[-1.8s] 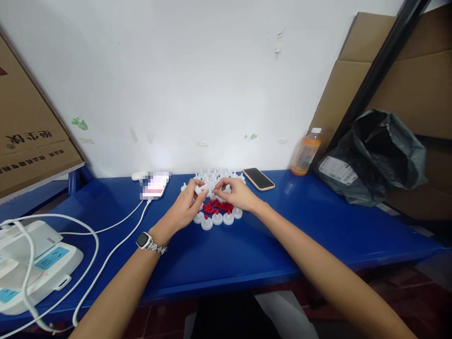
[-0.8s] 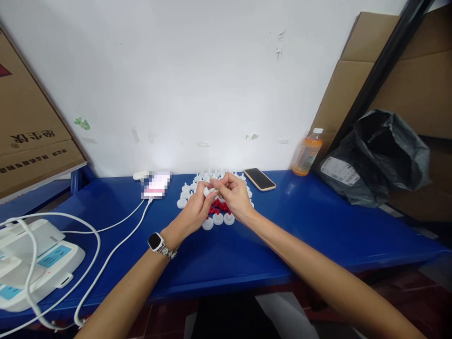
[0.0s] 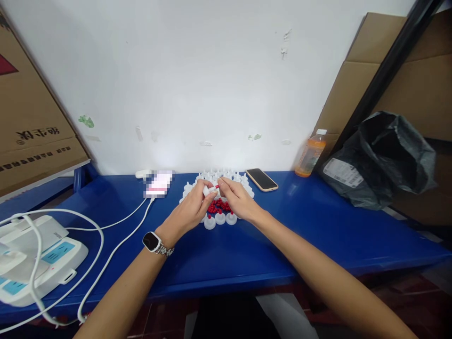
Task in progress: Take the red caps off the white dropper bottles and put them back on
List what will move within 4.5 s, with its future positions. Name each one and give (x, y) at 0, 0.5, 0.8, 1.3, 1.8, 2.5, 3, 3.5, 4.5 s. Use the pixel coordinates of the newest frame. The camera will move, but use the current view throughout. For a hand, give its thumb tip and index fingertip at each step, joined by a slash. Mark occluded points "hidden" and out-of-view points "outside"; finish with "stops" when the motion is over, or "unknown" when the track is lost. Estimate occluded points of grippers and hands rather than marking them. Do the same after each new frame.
white dropper top: hidden hidden hidden hidden (201, 203) (203, 197) (208, 191) (208, 189) (195, 197)
left hand: (215, 193)/(213, 189) (210, 185)/(212, 178) (207, 190)/(203, 191) (202, 186)/(200, 187) (203, 198)/(202, 199) (207, 191)/(206, 194) (204, 180)/(210, 190) (205, 178)/(209, 188) (197, 200)/(195, 202)
right hand: (219, 181)/(225, 196) (216, 178)/(219, 192) (220, 182)/(218, 185) (211, 191)/(208, 194) (207, 195)/(204, 194) (215, 204)/(217, 206) (217, 184)/(219, 185) (211, 185)/(220, 190) (205, 195)/(203, 195)

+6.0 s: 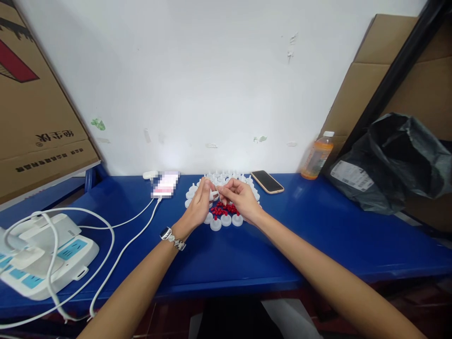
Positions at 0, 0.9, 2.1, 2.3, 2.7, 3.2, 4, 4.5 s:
white dropper top: (213, 195) (206, 203) hidden hidden hidden hidden hidden hidden
white dropper top: hidden hidden (215, 193) (216, 194) (215, 190) (215, 188) (219, 186) (218, 183)
left hand: (208, 183)/(215, 191) (206, 199)/(203, 198) (219, 197)/(221, 189) (221, 198)/(223, 191) (219, 193)/(219, 187) (219, 190)/(220, 183) (224, 190)/(224, 181) (221, 187)/(222, 178)
right hand: (219, 187)/(227, 192) (227, 190)/(227, 192) (225, 200)/(226, 199) (224, 204)/(226, 204) (226, 189)/(227, 191) (224, 183)/(226, 186) (225, 182)/(233, 187) (225, 176)/(230, 190)

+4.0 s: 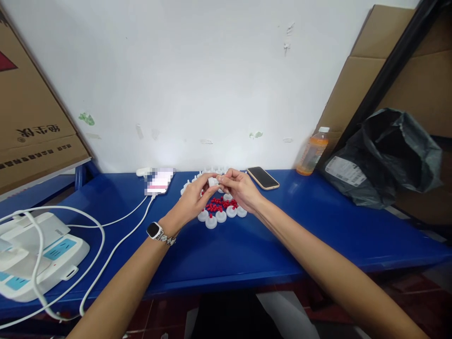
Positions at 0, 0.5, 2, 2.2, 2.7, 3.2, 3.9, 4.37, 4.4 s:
left hand: (219, 186)/(219, 177) (215, 183)/(217, 174) (210, 192)/(210, 193) (210, 190)/(211, 193) (213, 189)/(215, 193) (215, 190)/(214, 190) (218, 189)/(219, 186) stops
right hand: (219, 178)/(228, 183) (219, 172)/(225, 186) (221, 185)/(221, 187) (222, 186)/(220, 188) (221, 187)/(216, 189) (225, 186)/(222, 183) (228, 186)/(225, 189) (228, 195)/(228, 195) (228, 194)/(228, 194)

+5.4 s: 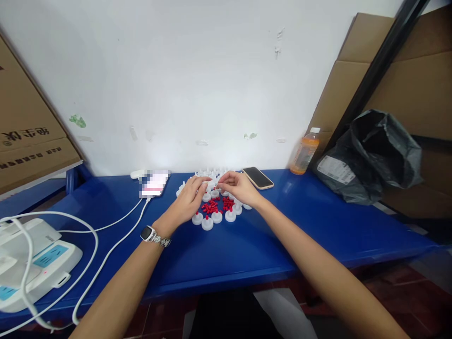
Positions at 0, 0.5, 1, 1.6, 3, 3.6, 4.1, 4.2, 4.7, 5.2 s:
white dropper top: (210, 185) (210, 184) (205, 182) (198, 167) hidden (192, 173) stops
white dropper top: hidden hidden hidden hidden (200, 180) (202, 189) (203, 189) (203, 188) (203, 189) (206, 185)
small red cap: (218, 185) (214, 178) (209, 178) (203, 164) (192, 169) stops
left hand: (207, 184)/(213, 181) (205, 180)/(213, 177) (207, 178)/(211, 182) (195, 184)/(196, 186) (204, 186)/(201, 172) (206, 192)/(204, 187) (207, 192)/(205, 187) (207, 191)/(206, 187) (207, 191)/(205, 188) (209, 188)/(205, 184)
right hand: (217, 186)/(220, 184) (217, 178)/(218, 180) (211, 178)/(217, 181) (204, 161)/(205, 161) (206, 175)/(208, 176) (219, 204)/(217, 203) (217, 206)/(215, 205) (218, 205)/(216, 206) (220, 201)/(220, 204) (215, 179)/(217, 182)

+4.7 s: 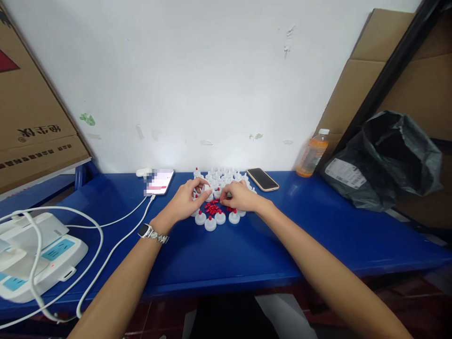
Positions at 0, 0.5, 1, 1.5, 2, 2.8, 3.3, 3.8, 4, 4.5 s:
white dropper top: (207, 189) (210, 185) (211, 184) (210, 185) (207, 167) (204, 173) stops
white dropper top: hidden hidden hidden hidden hidden hidden (208, 177) (209, 186) stops
small red cap: hidden (220, 180) (220, 180) (215, 182) (213, 165) (204, 169) stops
left hand: (211, 191)/(209, 188) (213, 188)/(209, 184) (213, 186)/(211, 182) (214, 185)/(215, 182) (192, 177)/(196, 180) (203, 187)/(203, 195) (209, 189)/(204, 172) (213, 189)/(211, 184) stops
right hand: (224, 202)/(224, 204) (220, 179)/(221, 182) (220, 179)/(224, 182) (216, 180)/(225, 186) (212, 163)/(214, 164) (207, 172)/(208, 171) (211, 170)/(214, 173) (221, 198)/(222, 198) (221, 200)/(222, 200) (220, 182)/(224, 183)

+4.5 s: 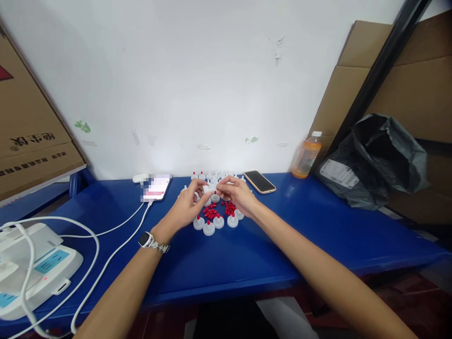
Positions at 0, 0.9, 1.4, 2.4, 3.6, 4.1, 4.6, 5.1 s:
white dropper top: (209, 188) (207, 172) (202, 178) (202, 178) hidden hidden hidden hidden
white dropper top: hidden hidden hidden hidden (207, 192) (206, 190) (207, 188) (202, 173)
left hand: (212, 193)/(208, 187) (197, 184)/(198, 182) (197, 190)/(196, 193) (199, 191)/(198, 196) (209, 193)/(212, 189) (204, 187)/(207, 186) (206, 186)/(209, 188) (192, 177)/(193, 167)
right hand: (217, 186)/(222, 187) (211, 169)/(215, 170) (206, 177)/(204, 177) (206, 175)/(205, 174) (220, 202)/(222, 202) (215, 192)/(216, 191) (215, 184)/(217, 187) (207, 167)/(212, 170)

